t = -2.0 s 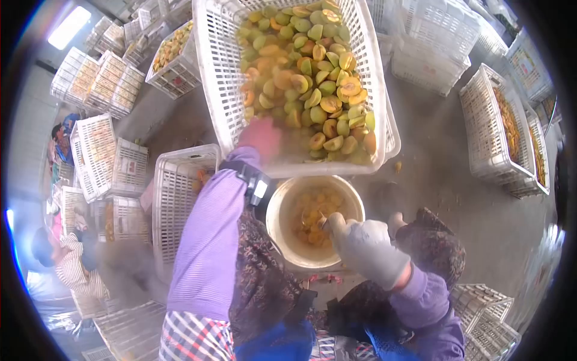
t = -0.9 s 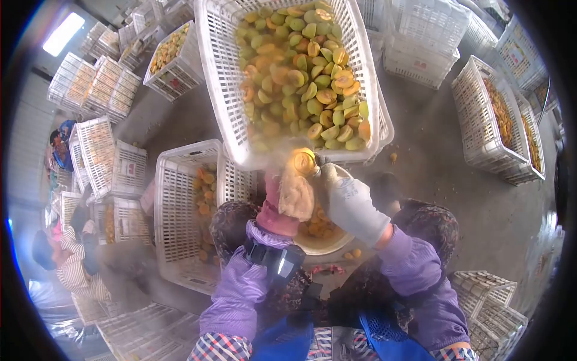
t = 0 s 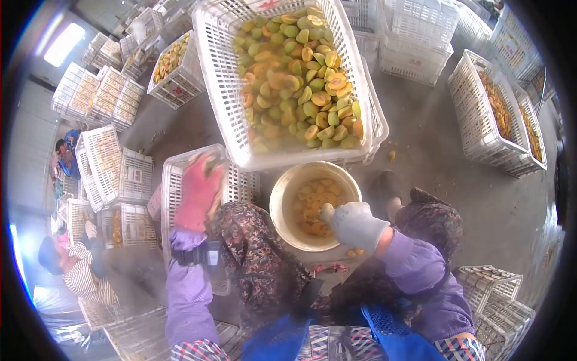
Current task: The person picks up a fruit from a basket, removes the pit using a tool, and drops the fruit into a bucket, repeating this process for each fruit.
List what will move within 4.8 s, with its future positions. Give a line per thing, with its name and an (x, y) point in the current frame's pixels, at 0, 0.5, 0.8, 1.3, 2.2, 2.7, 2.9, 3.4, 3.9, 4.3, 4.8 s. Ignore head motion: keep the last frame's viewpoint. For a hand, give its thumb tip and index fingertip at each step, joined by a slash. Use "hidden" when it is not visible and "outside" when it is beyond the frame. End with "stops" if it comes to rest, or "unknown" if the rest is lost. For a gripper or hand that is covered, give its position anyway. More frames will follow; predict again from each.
metal pitting tool: (322, 213) (344, 181) (330, 157) (310, 166) (310, 174) (308, 186) (308, 184) (312, 187) (308, 183) (307, 183) (300, 194)
peach half: hidden hidden (309, 141) (295, 163) (299, 174) (300, 176) (300, 176) (301, 178) (300, 173) (297, 168) (295, 178)
left hand: (221, 166)/(215, 154) (314, 136)/(305, 120) (301, 135)/(308, 129) (283, 161)/(295, 157) (275, 172)/(288, 170) (276, 154)/(295, 151) (274, 152)/(292, 147) (296, 150)/(306, 155) (283, 151)/(298, 145) (285, 153)/(301, 155) (268, 160)/(282, 162)
right hand: (335, 222)/(336, 214) (354, 195)/(355, 183) (341, 178)/(347, 166) (318, 189)/(318, 163) (307, 206)/(311, 192) (306, 205)/(309, 195) (308, 204)/(309, 194) (314, 201)/(317, 198) (309, 202)/(311, 194) (303, 201)/(304, 201) (300, 214)/(302, 217)

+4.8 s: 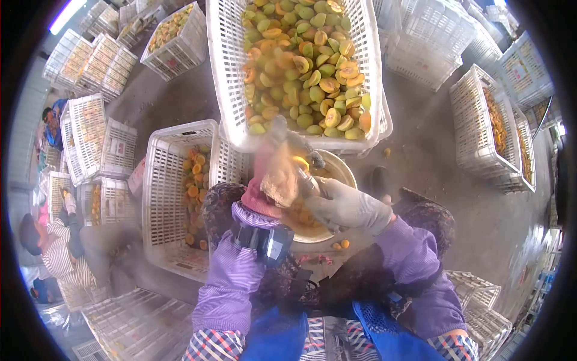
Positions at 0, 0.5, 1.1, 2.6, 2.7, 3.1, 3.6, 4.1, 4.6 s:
metal pitting tool: (307, 182) (320, 191) (411, 122) (312, 152) (313, 148) (298, 158) (298, 142) hidden hidden
peach half: (299, 164) (193, 157) hidden hidden hidden hidden hidden hidden hidden
left hand: (272, 142)/(286, 145) (208, 143)/(191, 131) (339, 115)/(327, 107) (274, 150)/(287, 145) (283, 156)/(282, 147) (283, 153)/(290, 151) (270, 129)/(278, 118) (249, 149)/(259, 135) (237, 133)/(244, 122)
right hand: (306, 205)/(306, 207) (329, 204)/(335, 196) (401, 143)/(409, 135) (310, 179)/(310, 161) (311, 177)/(312, 159) (298, 182)/(294, 164) (299, 166)/(294, 159) (292, 185)/(294, 175) (287, 164)/(280, 153)

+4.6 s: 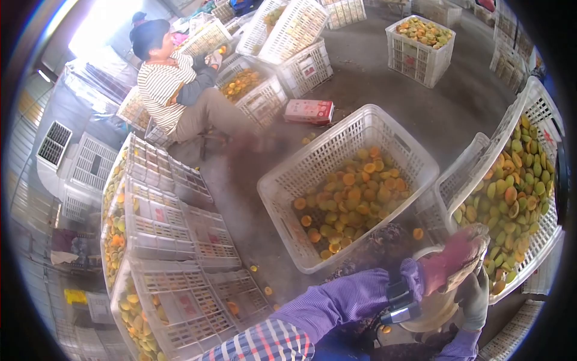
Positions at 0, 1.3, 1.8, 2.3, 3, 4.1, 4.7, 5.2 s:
metal pitting tool: hidden (491, 248) (495, 248) (498, 249) (479, 252) (479, 262) hidden hidden
right hand: (467, 277)/(468, 263) (483, 260)/(477, 263) (487, 261)/(484, 256) (490, 262)/(486, 258) (468, 278)/(481, 265) (460, 289)/(470, 271) (460, 284)/(471, 260) (450, 293)/(456, 274)

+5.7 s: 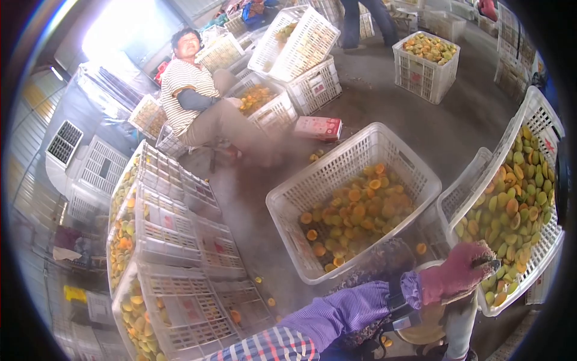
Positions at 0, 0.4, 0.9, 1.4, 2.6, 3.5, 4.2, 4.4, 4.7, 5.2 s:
metal pitting tool: hidden hidden hidden (464, 296) (475, 313) (489, 280) (479, 267) (477, 269) (467, 267) hidden
left hand: (488, 269)/(489, 261) (483, 270)/(485, 264) (484, 281)/(479, 286) (457, 270)/(473, 261) (477, 237)/(474, 227) (487, 277)/(497, 266) (448, 269)/(460, 258) (461, 272)/(470, 262) (449, 262)/(462, 252) (481, 255)/(487, 246)
right hand: (453, 301)/(461, 282) (450, 307)/(454, 291) (451, 305)/(448, 304) (446, 310)/(450, 292) (470, 329)/(477, 327) (477, 299)/(488, 284) (472, 288)/(486, 274) (471, 293)/(481, 278) (458, 291)/(469, 276) (450, 293)/(464, 271)

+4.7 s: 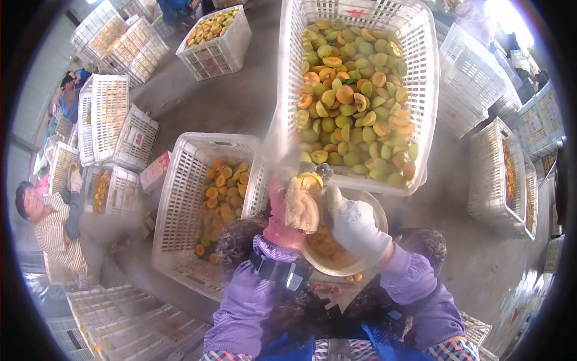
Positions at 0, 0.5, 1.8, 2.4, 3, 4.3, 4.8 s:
metal pitting tool: (321, 190) hidden hidden hidden (349, 220) (402, 168) (374, 146)
peach half: (309, 184) (317, 182) hidden hidden (277, 176) hidden hidden
left hand: (302, 199)/(302, 183) (320, 172)/(323, 157) (336, 176)/(344, 157) (339, 175)/(347, 162) (277, 162)/(280, 148) (353, 172)/(365, 156) (352, 177)/(357, 166)
right hand: (333, 215)/(331, 195) (334, 218)/(331, 190) (351, 231)/(346, 221) (357, 221)/(353, 206) (359, 231)/(361, 224) (392, 183)/(391, 173) (369, 166)/(366, 151)

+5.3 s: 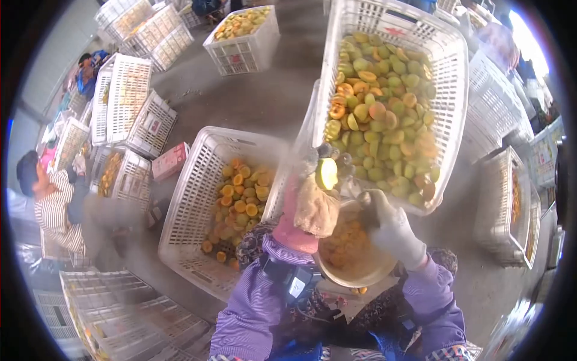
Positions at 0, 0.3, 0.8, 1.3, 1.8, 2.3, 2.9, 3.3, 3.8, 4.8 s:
peach half: (326, 173) (343, 183) hidden hidden hidden hidden hidden hidden hidden (361, 192)
left hand: (318, 170)/(333, 166) (332, 172)/(343, 169) (340, 170)/(346, 168) (350, 172)/(356, 166) (347, 176)/(353, 171) (351, 169)/(358, 165) (349, 171)/(356, 168) (347, 172)/(355, 168) (351, 169)/(359, 165) (357, 181)/(362, 183)
right hand: (362, 214)/(367, 193) (363, 215)/(370, 192) (353, 223)/(359, 188) (354, 224)/(358, 189) (356, 230)/(359, 187) (368, 217)/(360, 190) (359, 211)/(358, 202) (359, 209)/(356, 200) (360, 214)/(359, 192) (363, 229)/(361, 205)

